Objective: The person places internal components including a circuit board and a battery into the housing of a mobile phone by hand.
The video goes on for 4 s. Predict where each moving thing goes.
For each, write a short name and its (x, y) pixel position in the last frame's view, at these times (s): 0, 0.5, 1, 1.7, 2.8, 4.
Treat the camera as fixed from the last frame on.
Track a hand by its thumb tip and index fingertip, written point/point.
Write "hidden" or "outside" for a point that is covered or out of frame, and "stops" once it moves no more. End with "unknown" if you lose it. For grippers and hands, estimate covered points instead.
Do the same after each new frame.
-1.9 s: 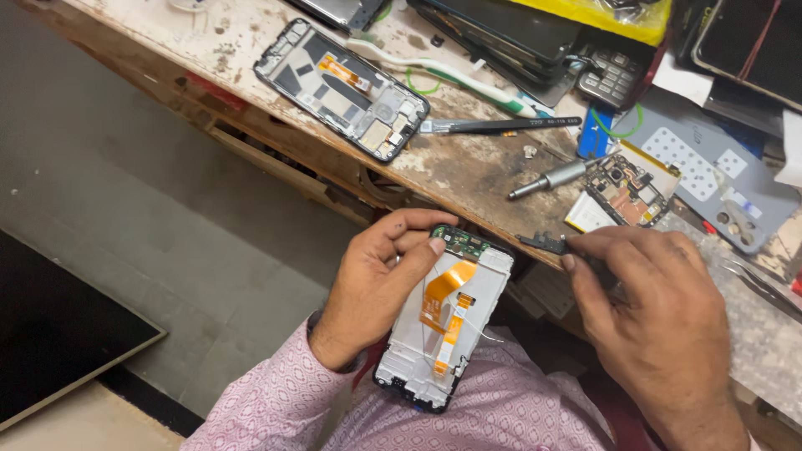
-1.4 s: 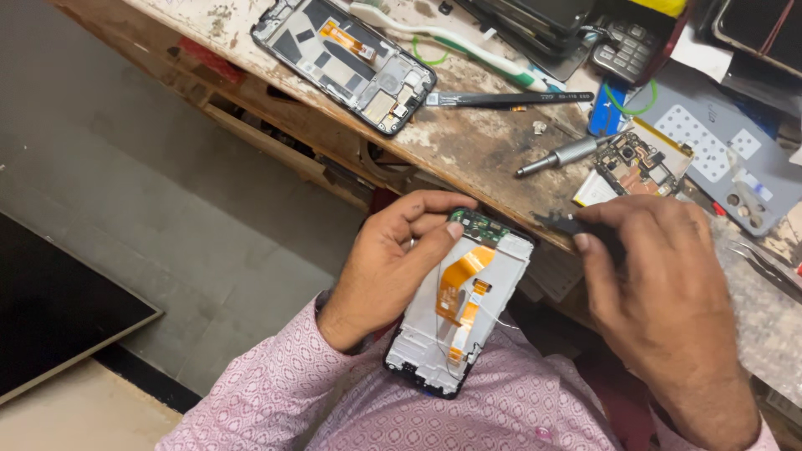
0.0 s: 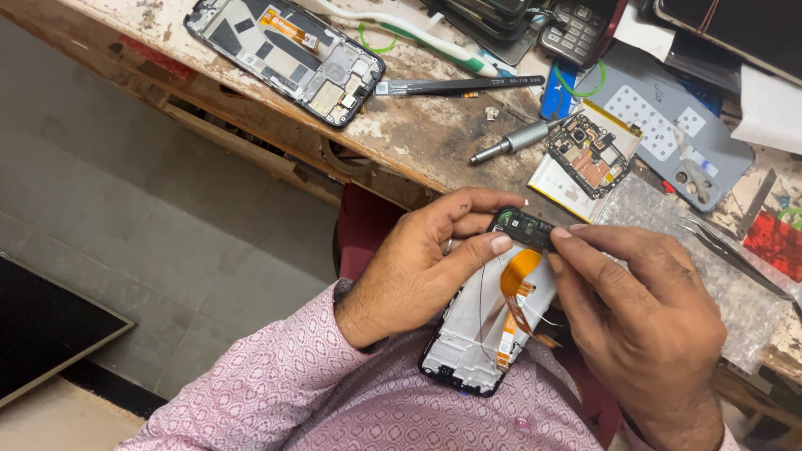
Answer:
phone housing with silver plate and orange flex cables: (490, 304) (490, 301) (488, 300) (510, 292) (457, 273) (447, 278)
small black speaker cover module: (529, 229) (529, 229) (527, 228) (543, 240) (479, 214) (463, 208)
silver precision screwdriver: (521, 137) (521, 137) (521, 137) (521, 137) (521, 137) (586, 97)
left hand: (500, 243)/(519, 203) (499, 240)/(518, 203) (496, 237)/(506, 201) (515, 248)/(523, 204) (448, 218)/(437, 155) (433, 219)/(421, 162)
right hand: (554, 260)/(564, 234) (553, 263)/(555, 234) (561, 258)/(581, 216) (581, 263)/(581, 251) (579, 332)/(586, 306) (589, 114)/(602, 79)

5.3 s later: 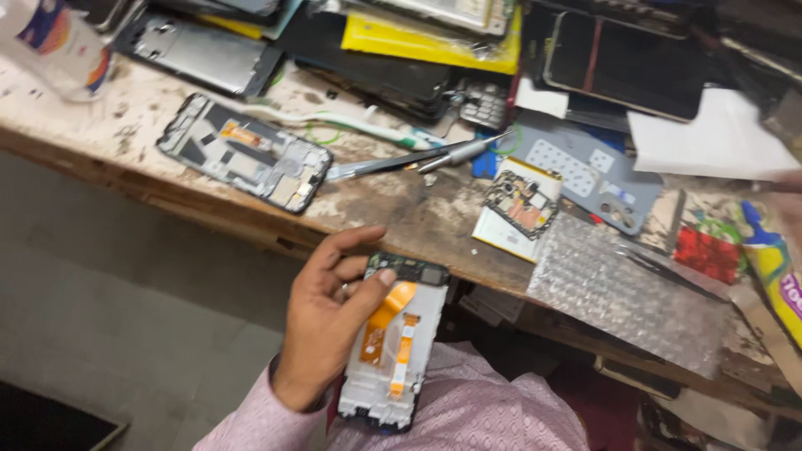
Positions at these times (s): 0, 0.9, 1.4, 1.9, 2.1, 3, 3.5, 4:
phone housing with silver plate and orange flex cables: (393, 343) (383, 341) (389, 338) (388, 341) (388, 342) (515, 340) (510, 336) (505, 339)
small black speaker cover module: (411, 269) (398, 261) (405, 258) (406, 260) (411, 260) (567, 275) (563, 275) (558, 276)
silver precision screwdriver: (464, 152) (493, 122) (456, 196) (515, 217) (512, 260) (663, 330) (633, 321) (625, 323)
left hand: (389, 278)/(379, 229) (380, 267)/(392, 247) (381, 265)/(401, 251) (384, 266)/(401, 247) (387, 267)/(405, 247) (548, 268)/(568, 259) (547, 273)/(561, 260) (543, 273)/(555, 260)
right hand: (664, 193)/(668, 170) (495, 140)/(514, 78) (462, 199)/(483, 159) (515, 230)/(538, 206) (520, 274)/(543, 269) (663, 344)/(703, 356) (629, 335)/(658, 350) (623, 335)/(650, 347)

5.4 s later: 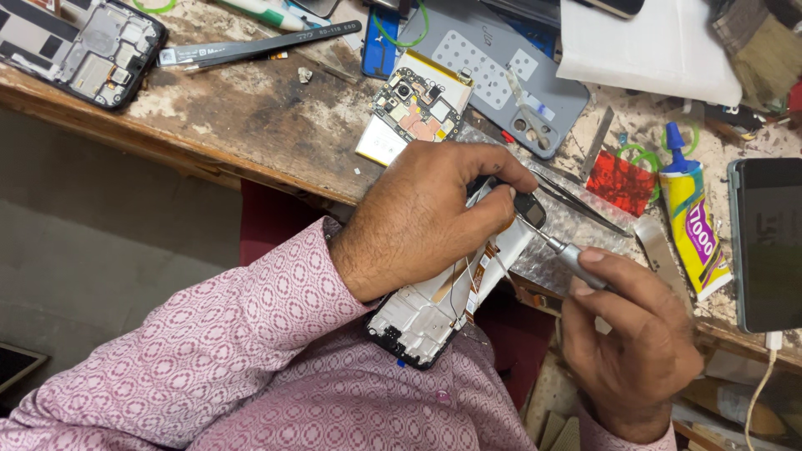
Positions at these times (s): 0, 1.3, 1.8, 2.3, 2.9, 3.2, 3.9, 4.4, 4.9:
phone housing with silver plate and orange flex cables: (456, 277) (466, 268) (473, 276) (469, 275) (472, 278) (471, 279) (472, 283) (472, 275) (470, 276)
small black speaker cover module: (523, 204) (535, 196) (541, 207) (538, 205) (541, 206) (539, 206) (539, 210) (539, 201) (537, 202)
silver precision screwdriver: (580, 264) (602, 222) (594, 225) (609, 230) (597, 229) (589, 225) (600, 227) (586, 217) (578, 217)
left hand: (507, 201)/(524, 185) (520, 193)/(537, 182) (524, 192)/(542, 181) (520, 193)/(538, 185) (518, 196)/(536, 187) (521, 191)/(539, 182) stops
right hand: (570, 275)/(596, 289) (614, 243)/(618, 205) (609, 245)/(614, 211) (620, 248)/(645, 216) (604, 247)/(611, 216) (601, 243)/(619, 220) (598, 227)/(611, 203) (607, 225)/(619, 212) (598, 219)/(615, 206)

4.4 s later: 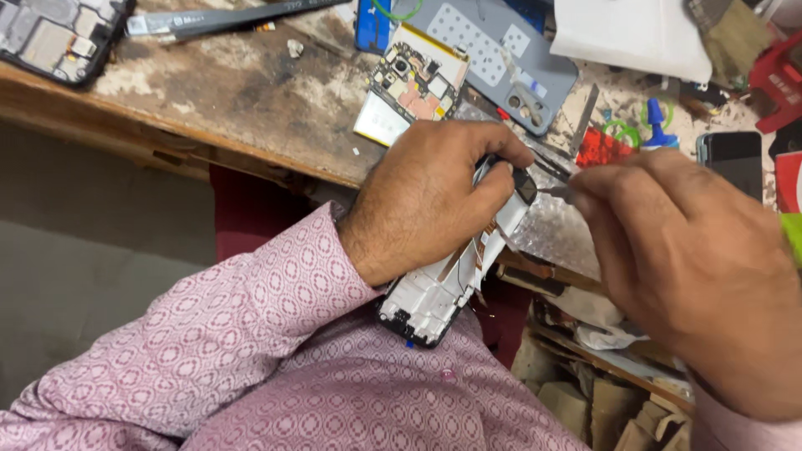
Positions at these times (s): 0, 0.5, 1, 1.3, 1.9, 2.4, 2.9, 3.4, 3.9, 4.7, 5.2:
silver precision screwdriver: (566, 194) (560, 194) (578, 199) (580, 193) (585, 193) (573, 189) (566, 184) (591, 190) (567, 182) (569, 176) (608, 189)
right hand: (585, 201)/(596, 188) (578, 195)/(594, 182) (583, 205)/(598, 178) (581, 211)/(589, 192) (587, 213)/(598, 199) (574, 209)/(586, 198) (574, 209)/(584, 184) (580, 195)/(594, 170) (572, 177)/(591, 166) (565, 182)/(592, 164) (607, 182)/(616, 169)

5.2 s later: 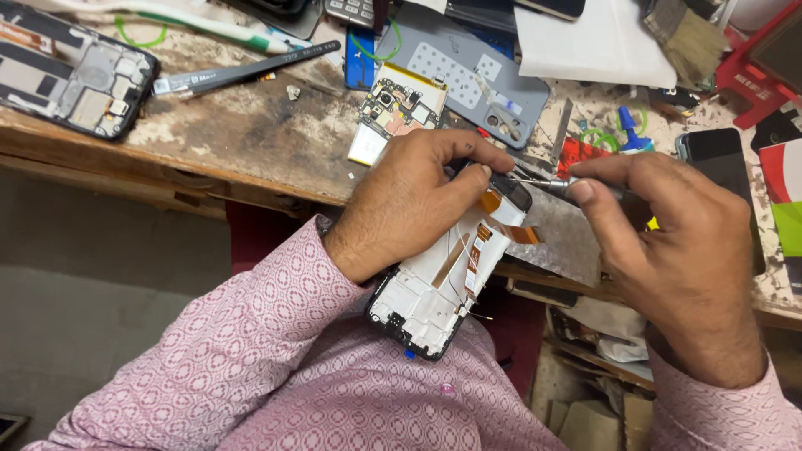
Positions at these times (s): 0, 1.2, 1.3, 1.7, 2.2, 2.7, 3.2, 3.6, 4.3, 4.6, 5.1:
phone housing with silver plate and orange flex cables: (449, 264) (346, 273) (344, 281) (391, 289) (421, 286) (426, 296) (415, 292) (430, 278) (426, 282) (432, 285) (440, 275)
small black speaker cover module: (504, 188) (383, 169) (381, 179) (429, 197) (458, 209) (458, 216) (451, 222) (459, 222) (459, 224) (463, 236) (468, 238)
silver precision screwdriver: (574, 190) (540, 180) (526, 178) (504, 183) (496, 179) stops
left hand: (483, 172)/(503, 161) (341, 174)/(364, 152) (338, 181)/(362, 158) (394, 199)/(417, 168) (428, 221)/(431, 152) (430, 243)/(416, 158) (425, 235)/(414, 162) (430, 239)/(418, 162) (430, 244)/(439, 214) (434, 256)/(447, 217) (435, 259)/(447, 219)
right hand: (579, 183)/(586, 170) (531, 194)/(557, 185) (520, 191)/(544, 182) (520, 197)/(540, 171) (470, 226)/(473, 196) (470, 232)/(472, 205) (463, 241)/(467, 211) (470, 237)/(475, 207) (473, 242)/(476, 209) (477, 256)/(479, 230) (479, 257)/(482, 232)

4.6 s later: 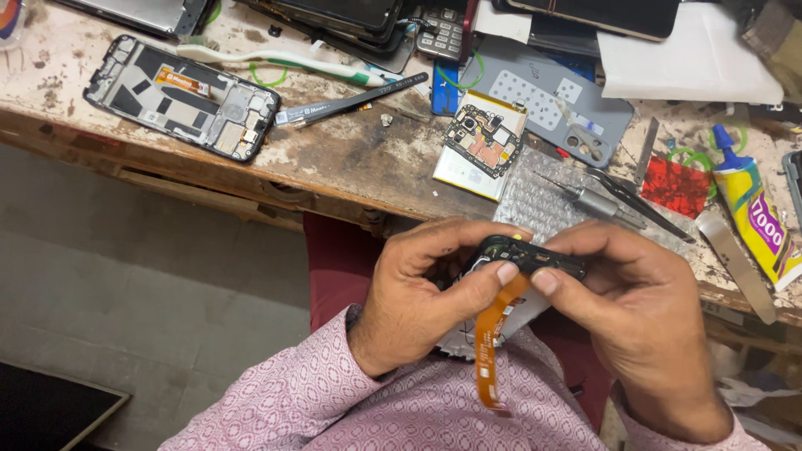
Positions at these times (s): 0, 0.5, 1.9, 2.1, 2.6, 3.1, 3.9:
phone housing with silver plate and orange flex cables: (501, 302) (510, 293) (495, 278) (483, 271) (483, 271) (494, 278) (519, 261)
small black speaker cover module: (533, 257) (537, 258) (515, 242) (498, 204) (482, 190) (465, 201) (429, 232)
left hand: (505, 273)/(518, 238) (506, 277)/(518, 240) (481, 257)/(488, 231) (467, 223)/(473, 208) (455, 209)/(451, 199) (454, 228)/(456, 193) (429, 252)/(431, 234)
right hand: (546, 277)/(548, 252) (548, 278)/(551, 253) (583, 251)/(594, 214) (568, 249)/(563, 222) (518, 282)/(521, 238) (533, 274)/(536, 228) (601, 280)/(606, 229)

